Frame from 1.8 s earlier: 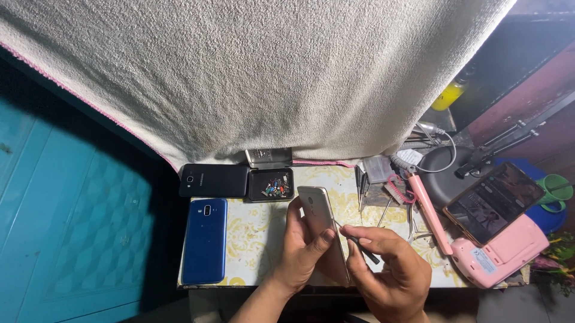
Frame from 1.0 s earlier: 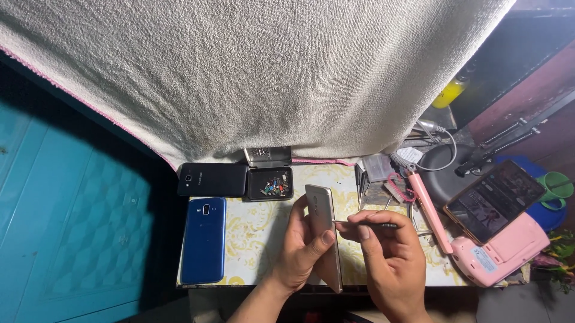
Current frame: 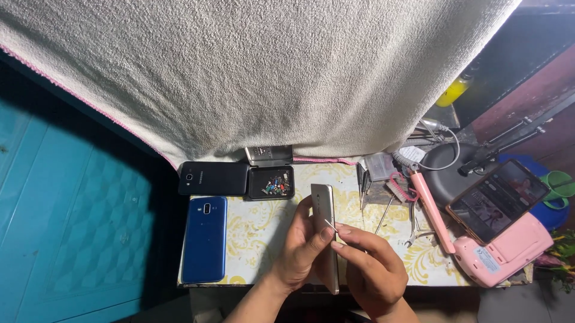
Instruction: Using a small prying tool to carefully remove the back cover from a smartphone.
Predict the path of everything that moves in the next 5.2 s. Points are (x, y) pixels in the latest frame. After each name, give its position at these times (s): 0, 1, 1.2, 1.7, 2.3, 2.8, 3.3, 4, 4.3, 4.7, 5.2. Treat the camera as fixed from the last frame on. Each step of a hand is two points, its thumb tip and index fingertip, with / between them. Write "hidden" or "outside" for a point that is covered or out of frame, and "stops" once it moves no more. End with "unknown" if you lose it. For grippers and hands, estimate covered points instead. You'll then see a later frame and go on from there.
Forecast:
gold smartphone: (325, 236) (328, 236) (330, 235) (330, 236) (335, 224) (330, 229) (331, 233) (336, 237) stops
small black screwdriver: (336, 229) hidden hidden outside (365, 231) (353, 228) (349, 228) hidden hidden hidden hidden
left hand: (329, 231)/(327, 199) (326, 226)/(326, 204) (328, 225)/(330, 202) (328, 225)/(328, 200) (340, 222)/(328, 188) (344, 223)/(329, 199) (342, 228)/(333, 198) (348, 228)/(338, 193) (345, 225)/(343, 200) (345, 224)/(347, 204) (344, 223)/(344, 200)
right hand: (347, 253)/(336, 245) outside/(558, 222) (542, 226)/(545, 205) (572, 221)/(558, 210) (374, 245)/(372, 232) (356, 236)/(358, 232) (354, 238)/(355, 233) (357, 243)/(361, 240) (354, 237)/(357, 234) (355, 234)/(355, 233) (354, 233)/(365, 247)

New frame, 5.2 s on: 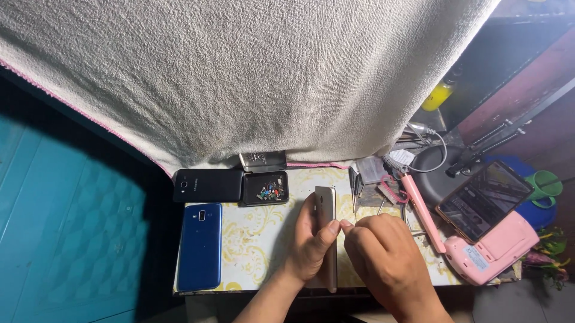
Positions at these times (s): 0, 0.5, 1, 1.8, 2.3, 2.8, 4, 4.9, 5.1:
small black screwdriver: hidden hidden (364, 225) (353, 222) stops
thin silver metal pry tool: (381, 206) (381, 206) (381, 206) (368, 247) (399, 223) (398, 240) (378, 252) (383, 256) (378, 260)
left hand: (336, 223)/(336, 201) (333, 217)/(337, 206) (337, 224)/(327, 198) (317, 215)/(321, 200) (334, 225)/(321, 207) (327, 218)/(316, 204) (337, 225)/(321, 198) (338, 226)/(321, 192) (336, 224)/(326, 198)
right hand: (346, 232)/(356, 246) (348, 229)/(344, 222) (368, 231)/(360, 216) (387, 241)/(377, 230) (378, 224)/(377, 223) (370, 257)/(376, 213) (366, 249)/(359, 240) (363, 245)/(357, 235) (357, 245)/(350, 234)

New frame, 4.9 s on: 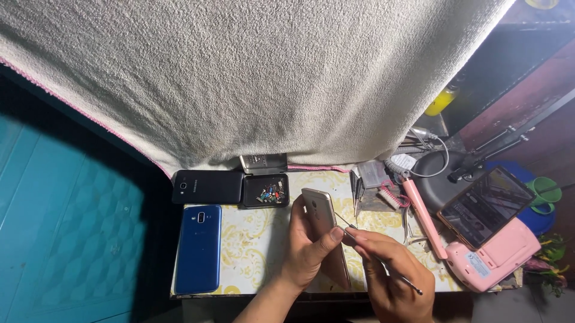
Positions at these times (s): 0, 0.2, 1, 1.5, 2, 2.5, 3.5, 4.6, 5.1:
thin silver metal pry tool: (385, 263) (380, 267) hidden hidden hidden hidden hidden (384, 220) hidden
dark metal tweezers: (357, 192) (357, 192) (357, 192) (357, 192) (358, 191) (357, 178) (366, 234) (365, 244) (362, 226)
left hand: (338, 231)/(321, 196) (336, 229)/(326, 202) (325, 222)/(321, 205) (327, 221)/(320, 201) (328, 221)/(320, 204) (328, 222)/(320, 204) (336, 226)/(320, 196) (335, 225)/(310, 196) (332, 223)/(311, 194)
right hand: (363, 251)/(358, 241) (357, 251)/(350, 240) (382, 227)/(386, 201) (380, 227)/(382, 219) (363, 197)/(362, 189) (353, 184)/(361, 191) (359, 239)/(371, 233) (353, 245)/(355, 237) (360, 223)/(362, 218)

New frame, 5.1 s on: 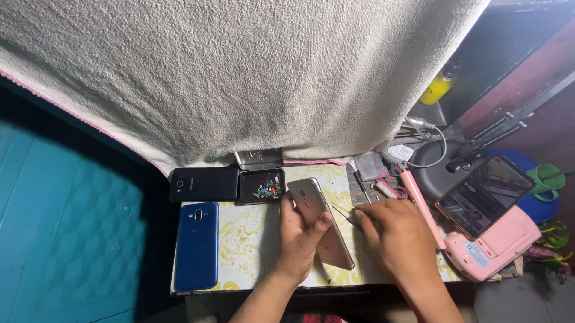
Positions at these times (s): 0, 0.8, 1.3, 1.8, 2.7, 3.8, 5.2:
gold smartphone: (321, 223) (324, 227) (328, 230) (329, 231) (325, 229) (309, 246) (292, 247)
SIM card tray: hidden hidden (352, 211) (356, 208) (353, 202) (347, 206) (314, 179)
left hand: (327, 216)/(307, 187) (335, 221)/(309, 187) (341, 225)/(315, 188) (341, 224)/(316, 186) (336, 216)/(320, 193) (315, 233)/(289, 195) (281, 231)/(287, 222)
right hand: (357, 215)/(359, 210) (351, 208)/(348, 208) (356, 218)/(356, 219) (361, 215)/(359, 217) (358, 201)/(354, 207) (350, 201)/(351, 187) (315, 179)/(312, 179)

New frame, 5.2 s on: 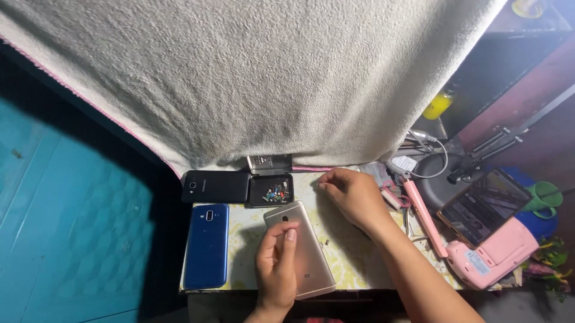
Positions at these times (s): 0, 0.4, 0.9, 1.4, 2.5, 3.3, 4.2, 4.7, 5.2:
gold smartphone: (300, 249) (300, 253) (276, 279) (279, 271) (327, 250) (290, 236) stops
SIM card tray: (322, 186) (312, 181) (273, 183) (235, 185) stops
small pink brush: (393, 197) (393, 197) (393, 197) (393, 197) (393, 197) (393, 197) (375, 199) (378, 203) (378, 203)
left hand: (290, 234)/(296, 225) (289, 238)/(297, 233) (260, 268)/(266, 264) (267, 267)/(268, 253) (328, 273)/(347, 231) (277, 231)/(302, 205) stops
right hand: (323, 185)/(320, 185) (313, 183)/(313, 178) (235, 184)/(241, 192) (260, 188)/(264, 186) (350, 242)/(344, 211) (378, 237)/(374, 208) (380, 205)/(376, 197) (375, 254)/(382, 242) (390, 222)/(405, 205)

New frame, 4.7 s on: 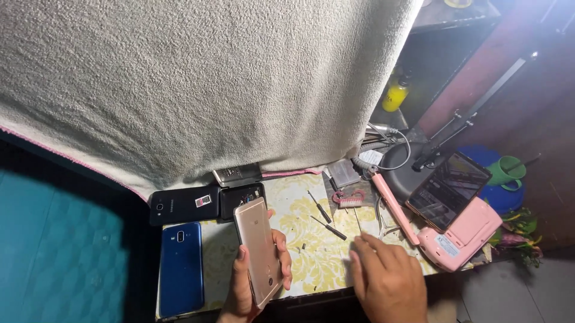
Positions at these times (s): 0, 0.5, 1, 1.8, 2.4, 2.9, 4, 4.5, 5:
gold smartphone: (259, 251) (258, 253) (260, 252) (253, 245) (293, 233) (289, 228) (286, 222) stops
dark metal tweezers: hidden hidden (370, 237) (309, 287) (352, 232) (367, 213) (337, 228) (340, 224) (324, 230)
left hand: (243, 246)/(272, 213) (241, 248)/(271, 213) (242, 245)/(273, 213) (244, 243)/(256, 204) (296, 229)/(276, 205) (293, 228)/(274, 201) (300, 225)/(267, 197) (298, 223)/(260, 197) (297, 222)/(268, 195)
right hand: (350, 254)/(355, 241) (361, 219)/(374, 201) (372, 269)/(369, 243) (317, 283)/(317, 284) (354, 235)/(353, 234) (357, 237)/(362, 225) (346, 237)/(342, 218) (346, 227)/(336, 222) (326, 235)/(320, 228)

